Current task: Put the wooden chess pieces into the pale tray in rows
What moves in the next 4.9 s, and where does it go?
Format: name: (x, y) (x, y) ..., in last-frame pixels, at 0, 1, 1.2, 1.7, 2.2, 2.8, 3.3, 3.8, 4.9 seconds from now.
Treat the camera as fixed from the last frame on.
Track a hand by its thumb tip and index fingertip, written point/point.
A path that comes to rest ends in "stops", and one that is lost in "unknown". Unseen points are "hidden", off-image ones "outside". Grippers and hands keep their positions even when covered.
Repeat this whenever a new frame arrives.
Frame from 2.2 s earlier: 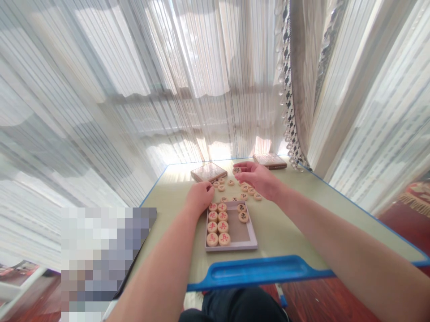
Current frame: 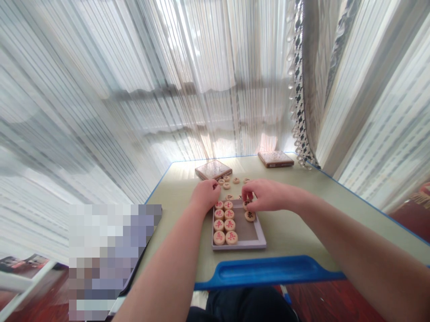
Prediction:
left hand: (219, 186)/(219, 189) (219, 186)/(219, 190) (218, 183)/(218, 184) (220, 176)/(223, 183) (211, 179)/(219, 183) (222, 185)/(230, 191) (223, 184)/(221, 190) (218, 186)/(218, 186) (210, 188)/(209, 190)
right hand: (250, 206)/(247, 204) (255, 185)/(251, 182) (257, 178)/(263, 180) (250, 176)/(254, 175) (244, 179)/(243, 180) (244, 181)/(243, 181) (244, 183)/(243, 181) (242, 184)/(243, 181) (241, 180)/(243, 172)

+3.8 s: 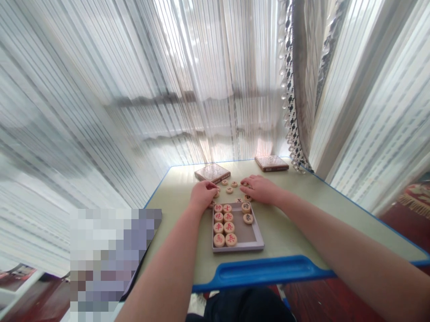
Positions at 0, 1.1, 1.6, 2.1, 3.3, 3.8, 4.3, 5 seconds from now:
round wooden chess piece, black character: hidden hidden (213, 186) (230, 186) (231, 187) (231, 186) (237, 215) (238, 219)
left hand: (218, 191)/(218, 190) (210, 192)/(209, 194) (217, 189)/(215, 182) (232, 193)/(230, 184) (235, 194)/(229, 188) (235, 193)/(229, 187) (229, 190)/(230, 190) (221, 188)/(222, 189)
right hand: (241, 188)/(242, 185) (240, 184)/(241, 177) (239, 185)/(240, 178) (237, 189)/(229, 184) (237, 191)/(231, 188) (235, 190)/(228, 185) (236, 190)/(231, 190) (242, 224)/(240, 220)

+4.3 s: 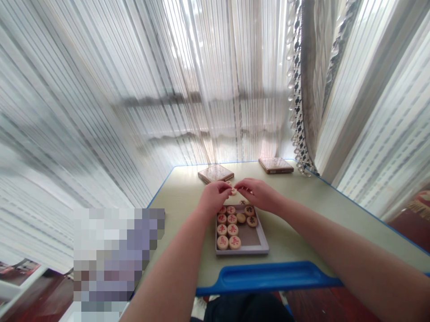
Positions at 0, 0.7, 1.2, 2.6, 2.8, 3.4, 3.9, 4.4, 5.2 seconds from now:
round wooden chess piece, black character: (241, 217) (242, 222) (245, 227) (248, 234) (251, 234) (251, 230) (254, 221) stops
left hand: (233, 192)/(234, 192) (225, 190)/(226, 190) stops
right hand: (240, 191)/(235, 192) (246, 227)/(244, 222) (249, 229)/(247, 229) (255, 239)/(247, 236) (259, 239)/(244, 234) (256, 235)/(252, 230) (258, 227)/(253, 221) (257, 225)/(254, 219) (255, 223)/(252, 220)

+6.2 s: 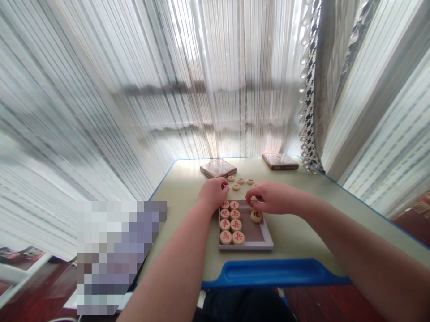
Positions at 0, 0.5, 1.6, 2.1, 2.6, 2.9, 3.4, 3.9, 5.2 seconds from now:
round wooden chess piece, black character: hidden hidden (254, 194) (254, 194) (254, 194) (254, 194) (259, 195) (264, 198) (257, 217)
left hand: (228, 186)/(227, 188) (227, 186)/(227, 187) (217, 185)/(224, 179) (219, 198)/(228, 187) (218, 190)/(228, 188) (216, 187)/(223, 186) (215, 189)/(222, 191) (218, 189)/(224, 193) (221, 184)/(223, 190)
right hand: (255, 204)/(251, 207) (256, 189)/(251, 191) unknown

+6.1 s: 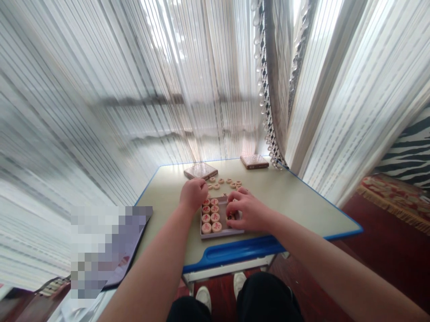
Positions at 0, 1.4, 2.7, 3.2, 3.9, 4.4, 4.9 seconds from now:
left hand: (204, 185)/(206, 190) (203, 186)/(206, 191) (196, 175)/(211, 185) (200, 176)/(212, 184) (196, 175)/(207, 187) (204, 182)/(206, 193) (202, 191)/(199, 191)
right hand: (229, 223)/(229, 219) (234, 206)/(233, 207) (237, 192)/(232, 184) (239, 194)/(226, 190) (238, 189)/(234, 183) (239, 186)/(236, 180) (241, 185)/(238, 182)

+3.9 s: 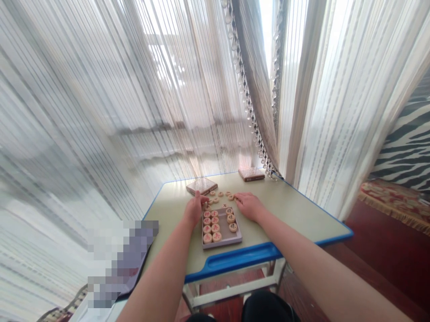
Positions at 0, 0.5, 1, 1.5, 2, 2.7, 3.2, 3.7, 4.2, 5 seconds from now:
round wooden chess piece, dark character: hidden hidden (201, 206) (211, 198) (227, 203) (232, 224) stops
left hand: (197, 191)/(208, 201) (205, 196)/(207, 207) (203, 205)/(201, 205) (215, 198)/(212, 193) (226, 205)/(226, 199) (202, 194)/(201, 206) (201, 193)/(197, 207) (200, 193)/(197, 207) (200, 194)/(198, 207) (203, 196)/(199, 208)
right hand: (237, 201)/(233, 196) (237, 199)/(234, 193) (239, 198)/(237, 194) (235, 203)/(232, 198) (230, 210)/(226, 202) (235, 231)/(231, 223) (235, 231)/(233, 226) (234, 228)/(234, 225) (236, 224)/(235, 221) (234, 218)/(230, 217)

